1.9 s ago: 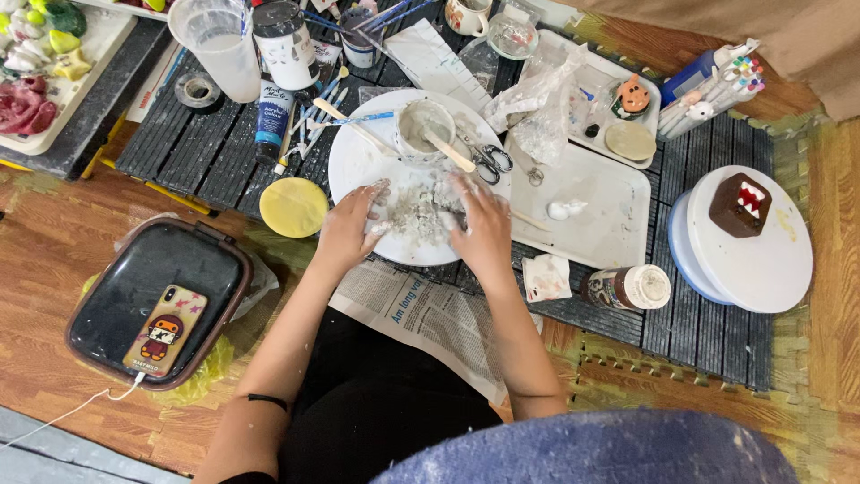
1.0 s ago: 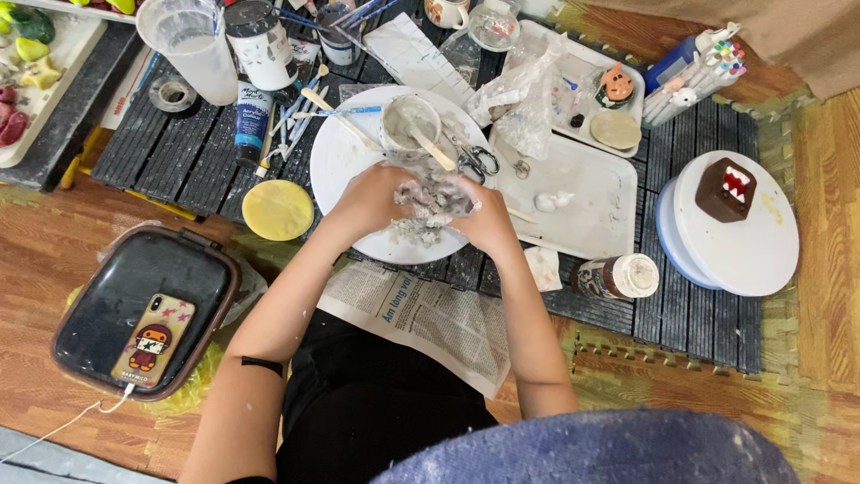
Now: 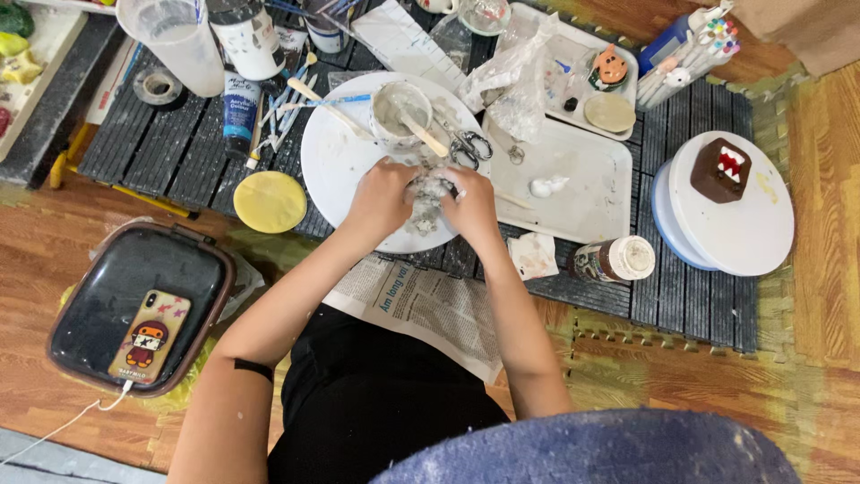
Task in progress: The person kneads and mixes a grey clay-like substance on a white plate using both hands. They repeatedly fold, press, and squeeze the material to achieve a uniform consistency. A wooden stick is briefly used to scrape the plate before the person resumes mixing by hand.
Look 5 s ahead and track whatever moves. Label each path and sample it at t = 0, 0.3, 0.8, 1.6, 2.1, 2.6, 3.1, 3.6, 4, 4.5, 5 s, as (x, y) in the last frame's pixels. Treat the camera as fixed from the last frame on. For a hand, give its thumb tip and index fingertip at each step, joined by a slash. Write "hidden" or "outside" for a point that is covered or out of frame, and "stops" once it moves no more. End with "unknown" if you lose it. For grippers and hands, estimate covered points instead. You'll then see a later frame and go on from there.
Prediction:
grey crumbly clay: (429, 192) (422, 196) (402, 198) (410, 193) (405, 204) (405, 204) (389, 198) (411, 187) (408, 188) (385, 202) (382, 201)
left hand: (402, 195)/(417, 173) (404, 192)/(417, 173) (387, 234)/(394, 209) (397, 204)/(398, 180) (393, 216)/(387, 179) (359, 215)/(345, 175) (394, 210)/(395, 174) (403, 198)/(406, 180) (407, 194)/(410, 171) (354, 205)/(355, 183) (341, 214)/(345, 189)
right hand: (441, 194)/(436, 174) (436, 197)/(434, 174) (462, 202)/(456, 174) (476, 280)/(476, 270) (448, 315)/(448, 309) (428, 245)/(431, 235) (428, 216)/(429, 195) (431, 205)/(432, 184) (426, 199)/(426, 174) (435, 198)/(427, 173) (430, 189)/(424, 169)

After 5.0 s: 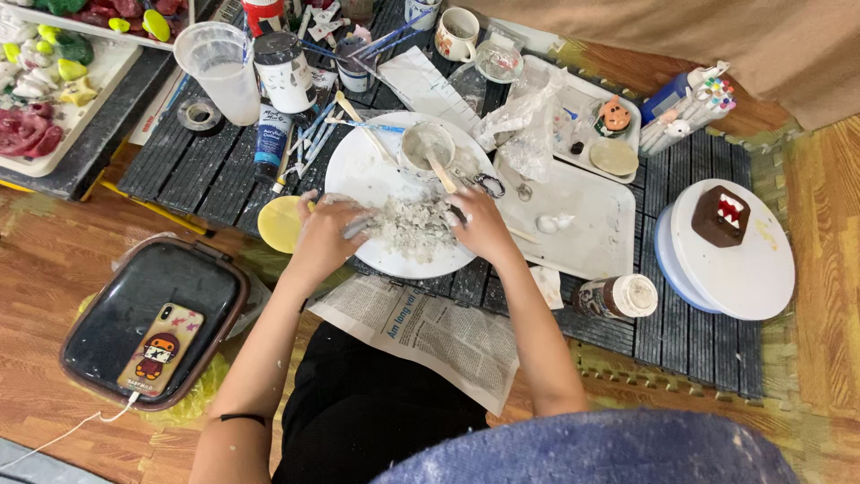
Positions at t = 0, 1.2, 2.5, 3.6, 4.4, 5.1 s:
left hand: (367, 237)/(373, 214) (371, 223)/(369, 201) (409, 253)/(406, 214) (401, 246)/(396, 231) (409, 248)/(400, 229) (409, 252)/(402, 231)
right hand: (451, 218)/(446, 199) (451, 220)/(442, 201) (460, 235)/(452, 196) (442, 232)/(451, 187) (444, 222)/(420, 204) (444, 221)/(437, 195)

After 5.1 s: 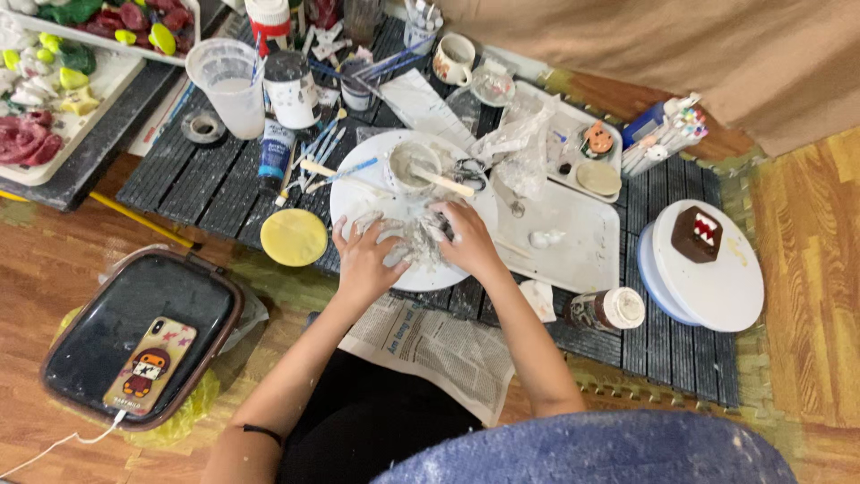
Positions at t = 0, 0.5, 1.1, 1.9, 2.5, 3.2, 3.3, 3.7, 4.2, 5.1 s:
grey crumbly clay: (422, 233) (435, 232) (428, 231) (431, 235) (434, 228) (410, 227) (402, 227) (397, 222) (389, 227) (400, 236)
left hand: (406, 262)/(399, 241) (403, 262)/(397, 240) (397, 254)/(396, 236) (409, 276)/(412, 249) (442, 256)/(450, 230) (384, 251)/(373, 214) (370, 248)/(358, 218) (374, 254)/(362, 229) (375, 253)/(354, 217) (381, 260)/(370, 217)
right hand: (440, 232)/(433, 208) (481, 227)/(479, 207) (445, 251)/(451, 211) (487, 246)/(488, 224) (485, 232)/(490, 214) (460, 252)/(461, 222) (436, 261)/(440, 230) (419, 271)/(415, 232) (410, 262)/(410, 239) (409, 261)/(427, 212)

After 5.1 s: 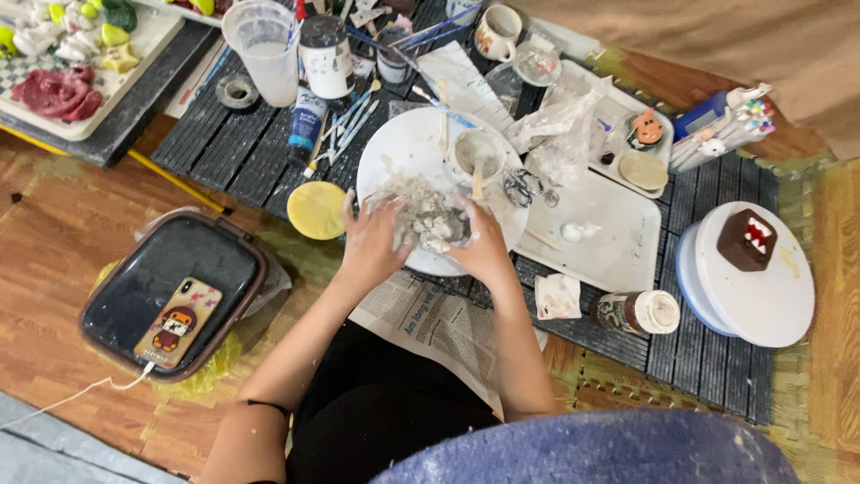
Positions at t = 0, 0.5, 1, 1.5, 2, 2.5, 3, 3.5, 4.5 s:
grey crumbly clay: (430, 219) (440, 225) (447, 215) (431, 213) (442, 219) (450, 223) (450, 221) (443, 216) (450, 212)
left hand: (410, 243)/(401, 198) (428, 248)/(434, 197) (433, 235)/(431, 182) (401, 238)/(378, 181) (428, 251)/(415, 198) (438, 250)/(440, 189) (439, 249)/(442, 194) (422, 240)/(419, 209) (435, 228)/(433, 202)
right hand: (438, 245)/(460, 195) (442, 240)/(458, 202) (448, 232)/(467, 201) (451, 233)/(476, 191) (454, 235)/(464, 198) (454, 235)/(472, 200) (452, 234)/(482, 190) (458, 230)/(471, 196) (471, 219)/(473, 191)

